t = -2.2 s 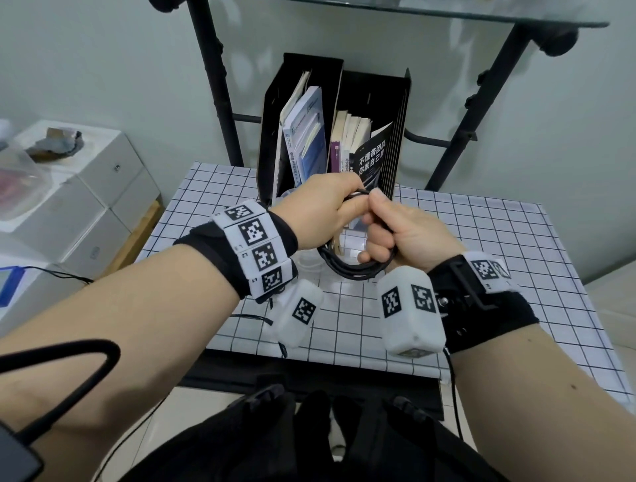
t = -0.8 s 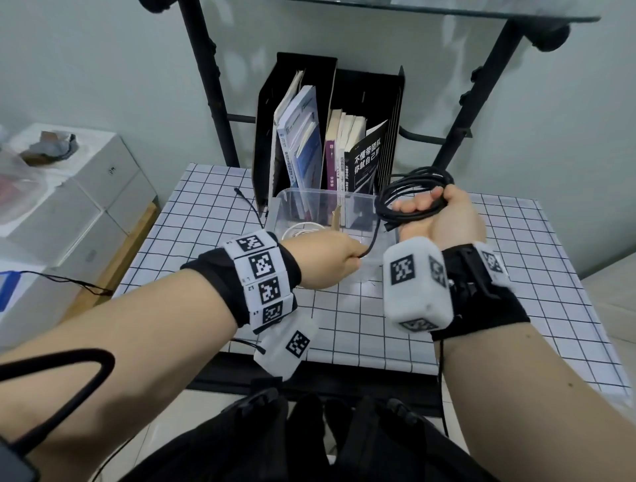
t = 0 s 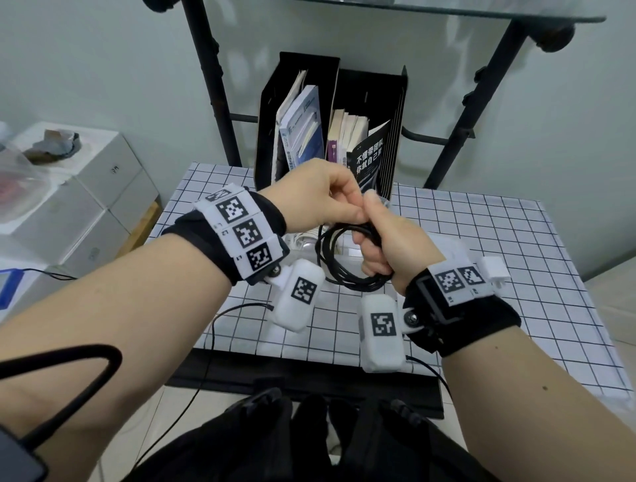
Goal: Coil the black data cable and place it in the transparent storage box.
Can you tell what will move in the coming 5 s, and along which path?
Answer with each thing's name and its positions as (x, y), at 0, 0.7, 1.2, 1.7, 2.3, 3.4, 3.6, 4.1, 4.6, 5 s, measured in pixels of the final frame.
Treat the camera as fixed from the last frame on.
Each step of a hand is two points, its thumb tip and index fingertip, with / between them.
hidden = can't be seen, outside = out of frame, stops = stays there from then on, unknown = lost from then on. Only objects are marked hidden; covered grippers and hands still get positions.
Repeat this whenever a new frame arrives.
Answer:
black data cable: (350, 256) (418, 203) (436, 203) (374, 240) (386, 253) (361, 239) (357, 239) (360, 233) (365, 231) (375, 234)
left hand: (365, 216)/(357, 209) (326, 230)/(344, 228) (349, 278)/(368, 265) (363, 258)/(376, 254) (335, 255)/(342, 250) (349, 244)/(351, 230) (343, 237)/(353, 223) (346, 212)/(338, 201) (355, 221)/(358, 217) (325, 192)/(333, 199)
right hand: (361, 196)/(359, 241) (466, 176)/(450, 200) (456, 187)/(452, 192) (368, 230)/(365, 242) (366, 241)/(375, 246) (382, 202)/(374, 235) (380, 201)/(374, 241) (397, 203)/(388, 235) (401, 200)/(388, 229) (410, 204)/(402, 234)

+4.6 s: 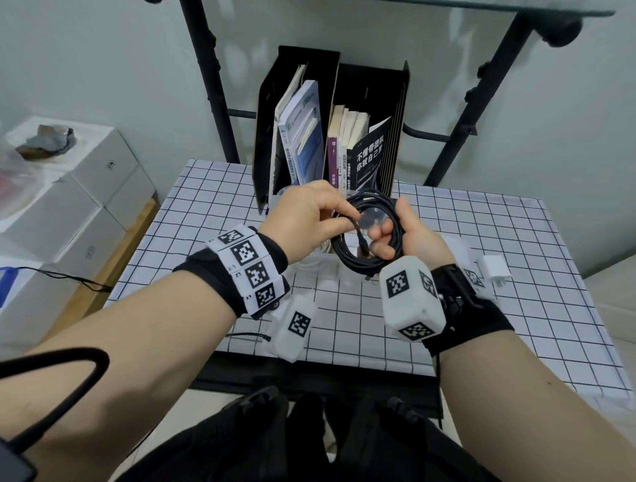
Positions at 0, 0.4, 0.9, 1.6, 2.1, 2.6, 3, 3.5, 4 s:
black data cable: (366, 232) (377, 234) (374, 224) (372, 224) (346, 234) (335, 233) (320, 227) (306, 219) (293, 205)
left hand: (356, 221)/(359, 217) (325, 191)/(333, 198) (335, 209)/(329, 220) (338, 206)/(350, 215) (330, 232)/(333, 219) (318, 220)/(326, 210) (305, 219)/(312, 218) (283, 206)/(295, 210) (275, 199)/(279, 200)
right hand: (403, 200)/(389, 229) (412, 204)/(404, 234) (415, 188)/(410, 227) (413, 188)/(402, 226) (354, 219)/(348, 233) (349, 215)/(342, 230) (333, 208)/(329, 227) (326, 202)/(314, 215) (354, 193)/(336, 204)

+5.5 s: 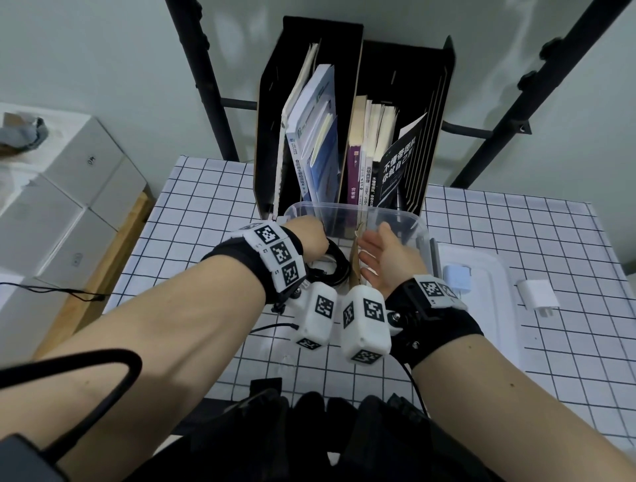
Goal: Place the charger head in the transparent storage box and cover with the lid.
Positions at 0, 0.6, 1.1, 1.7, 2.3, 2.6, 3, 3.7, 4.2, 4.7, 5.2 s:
light blue charger head: (456, 278) (456, 278) (456, 278) (456, 278) hidden hidden hidden hidden (442, 214) (373, 248) hidden
left hand: (310, 246)/(311, 255) (316, 235)/(320, 241) (358, 241)/(377, 243) (372, 244)/(390, 245) (373, 240)/(387, 238) (373, 240)/(387, 238) (370, 241)/(386, 238) (369, 241)/(384, 240) (359, 245)/(373, 244) (319, 243)/(332, 242) (311, 240)/(322, 240)
right hand: (382, 228)/(362, 235) (388, 227)/(364, 235) (477, 236)/(466, 234) (488, 271)/(484, 255) (459, 271)/(448, 257) (457, 273)/(447, 261) (451, 280)/(441, 270) (464, 275)/(456, 261) (445, 219)/(440, 199) (374, 243)/(379, 243) (377, 254)/(382, 251)

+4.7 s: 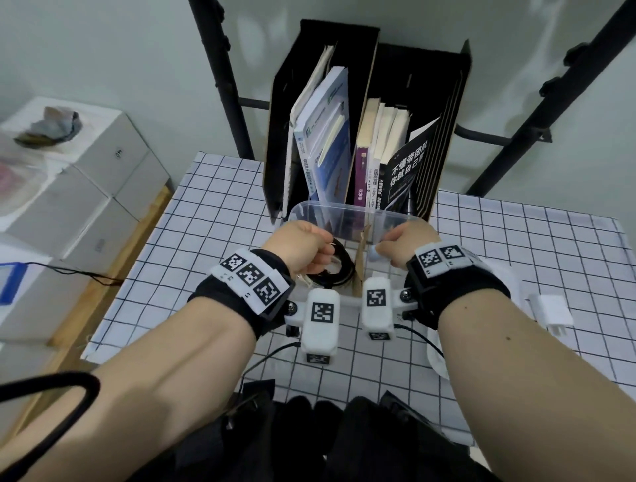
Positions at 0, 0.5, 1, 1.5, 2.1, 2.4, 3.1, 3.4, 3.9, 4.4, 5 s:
white charger head: (552, 312) (552, 312) (552, 312) (552, 312) (552, 307) (552, 304) (537, 300) (546, 291) (521, 241) (462, 241) (412, 230)
left hand: (321, 242)/(333, 241) (313, 239)/(324, 239) (314, 237)/(326, 237) (340, 235)/(352, 235) (454, 247)/(472, 251) (493, 249)/(511, 253) (502, 245)/(515, 247) (501, 243)/(519, 247) (494, 236)/(506, 231) (462, 229)/(462, 217) (393, 234)/(406, 229)
right hand: (377, 245)/(383, 246) (381, 257)/(387, 255) (384, 241)/(390, 236) (403, 238)/(401, 245) (534, 302)/(542, 307) (570, 307)/(571, 306) (536, 307)/(555, 302) (543, 293)/(560, 290) (524, 237)/(546, 232) (463, 231)/(473, 234) (419, 247)/(428, 215)

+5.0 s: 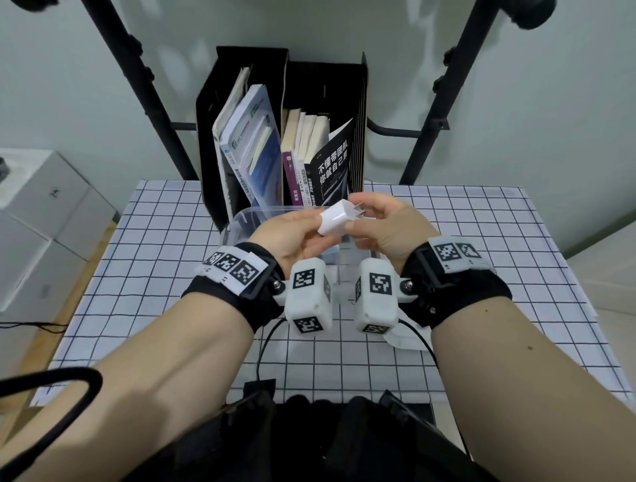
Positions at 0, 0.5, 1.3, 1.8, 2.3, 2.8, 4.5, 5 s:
white charger head: (339, 217) (321, 233) (325, 253) (323, 263) (323, 267) (322, 266) (329, 268) (329, 268)
left hand: (321, 222)/(332, 217) (306, 240)/(315, 237) (278, 260)/(285, 266) (271, 263)/(279, 269) (269, 261)/(280, 268) (269, 260)/(279, 267) (432, 303)/(443, 297) (427, 290)/(415, 290)
right hand: (342, 229)/(346, 200) (329, 241)/(330, 221) (334, 263)/(333, 249) (325, 271)/(328, 267) (329, 262)/(329, 254) (326, 274)/(329, 260) (487, 320)/(482, 317) (496, 317)/(492, 308)

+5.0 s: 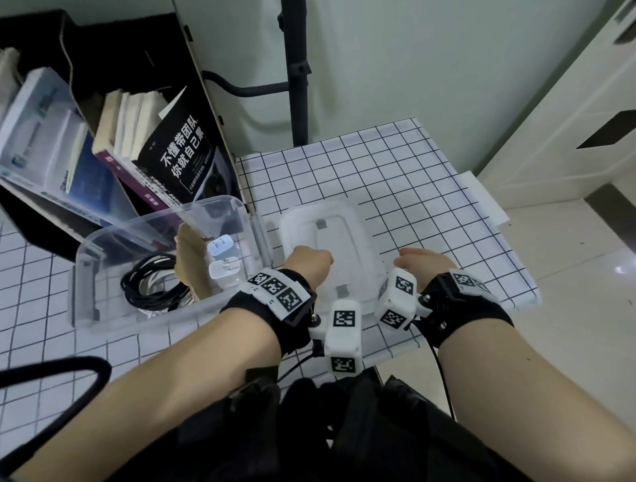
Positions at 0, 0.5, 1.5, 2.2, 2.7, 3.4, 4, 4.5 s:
white storage box lid: (335, 254) (333, 252) (326, 184) (182, 213) (181, 210) (150, 260) (159, 256) (167, 262)
left hand: (328, 261)/(320, 262) (321, 261)/(319, 268) (283, 187)/(292, 201) (124, 200)/(150, 195) (91, 248)/(132, 206) (60, 299)/(71, 274) (82, 288)/(70, 270) (86, 290)/(81, 274)
right hand: (404, 263)/(402, 254) (388, 260)/(386, 252) (372, 194)/(372, 182) (223, 223)/(222, 198) (290, 184)/(304, 171) (254, 243)/(252, 214) (245, 239)/(246, 212) (249, 239)/(252, 208)

